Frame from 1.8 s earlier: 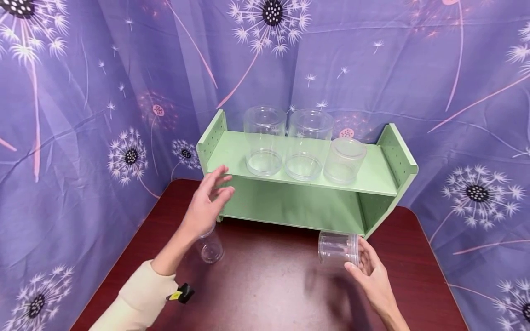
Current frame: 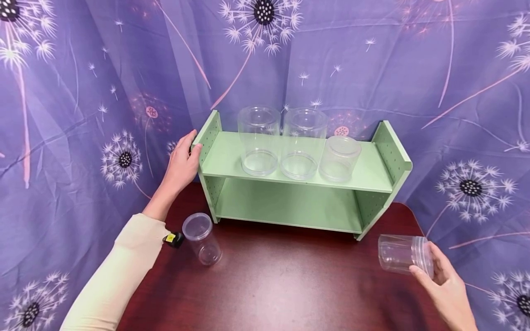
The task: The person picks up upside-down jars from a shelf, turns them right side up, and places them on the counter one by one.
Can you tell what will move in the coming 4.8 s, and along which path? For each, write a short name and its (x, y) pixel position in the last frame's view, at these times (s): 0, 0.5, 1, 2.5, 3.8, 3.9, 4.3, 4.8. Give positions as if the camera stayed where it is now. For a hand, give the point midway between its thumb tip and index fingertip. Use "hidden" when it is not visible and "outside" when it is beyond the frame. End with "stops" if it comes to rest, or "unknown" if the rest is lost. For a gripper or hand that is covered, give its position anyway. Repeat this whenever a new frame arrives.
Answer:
small clear plastic jar with lid: (405, 255) (415, 251) (410, 247) (378, 263) (374, 268) stops
right hand: (423, 254) (434, 250) (427, 243) (387, 258) (383, 265) (383, 264) (394, 251) (412, 217)

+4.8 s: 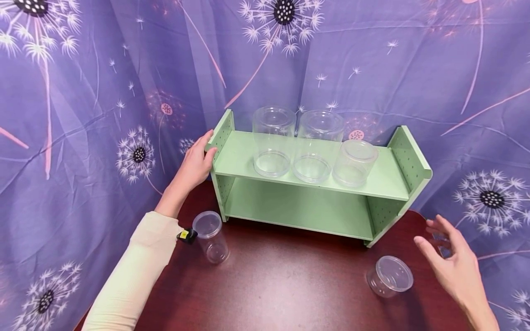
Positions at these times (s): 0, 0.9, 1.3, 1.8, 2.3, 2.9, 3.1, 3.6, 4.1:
small frosted plastic jar with lid: (354, 165) (354, 165) (354, 165) (354, 165) (355, 164) (355, 164) (356, 164) (369, 166) (385, 174)
right hand: (430, 227) (414, 161) (389, 151) (373, 152) (364, 154) (361, 154) (362, 154) (375, 158) (392, 167)

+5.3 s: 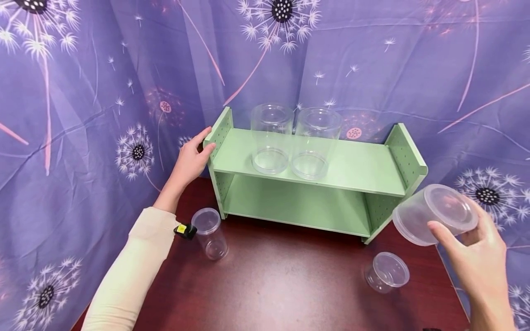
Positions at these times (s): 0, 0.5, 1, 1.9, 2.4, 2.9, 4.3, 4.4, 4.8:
small frosted plastic jar with lid: (434, 214) (425, 236) (397, 244) (369, 249) (357, 246) (341, 248) (303, 252) stops
left hand: (215, 134) (215, 134) (215, 134) (219, 150) (253, 187) (276, 223) (296, 255) stops
right hand: (445, 210) (438, 229) (410, 239) (383, 244) (370, 243) (355, 244) (318, 248) stops

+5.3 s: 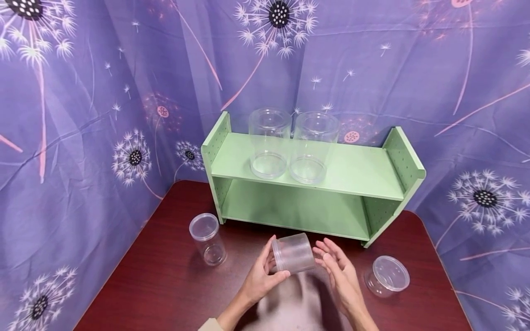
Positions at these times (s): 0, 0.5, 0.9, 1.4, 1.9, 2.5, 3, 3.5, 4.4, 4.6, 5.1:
small frosted plastic jar with lid: (293, 254) (283, 255) (276, 256) (272, 259) (267, 263) (265, 256) (261, 243) (256, 244) (250, 255) stops
left hand: (283, 253) (272, 253) (266, 254) (263, 256) (261, 257) (262, 249) (259, 236) (256, 237) (252, 248) stops
right hand: (327, 246) (373, 226) (413, 207) (433, 174) (421, 162) stops

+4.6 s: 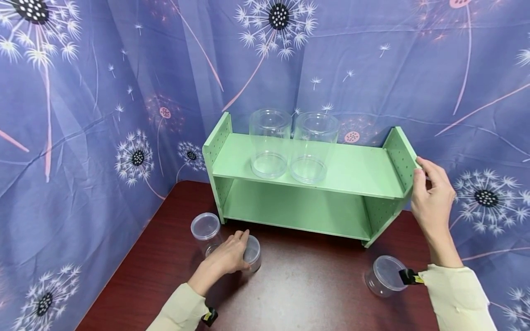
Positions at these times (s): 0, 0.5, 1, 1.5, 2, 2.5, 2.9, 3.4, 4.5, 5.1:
left hand: (252, 249) (252, 250) (251, 249) (250, 250) (259, 231) (249, 185) (242, 146) (254, 125) (264, 121) (268, 121)

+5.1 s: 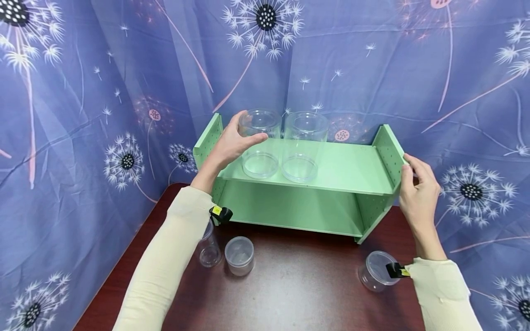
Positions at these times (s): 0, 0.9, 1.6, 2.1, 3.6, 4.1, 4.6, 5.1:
large clear plastic jar with lid: (260, 144) (241, 151) (232, 172) (240, 192) (278, 239) (285, 243) (291, 248) (295, 255)
left hand: (258, 122) (236, 126) (226, 148) (234, 170) (276, 218) (284, 222) (290, 228) (297, 238)
right hand: (409, 159) (409, 159) (409, 159) (409, 158) (411, 158) (416, 187) (357, 222) (323, 244)

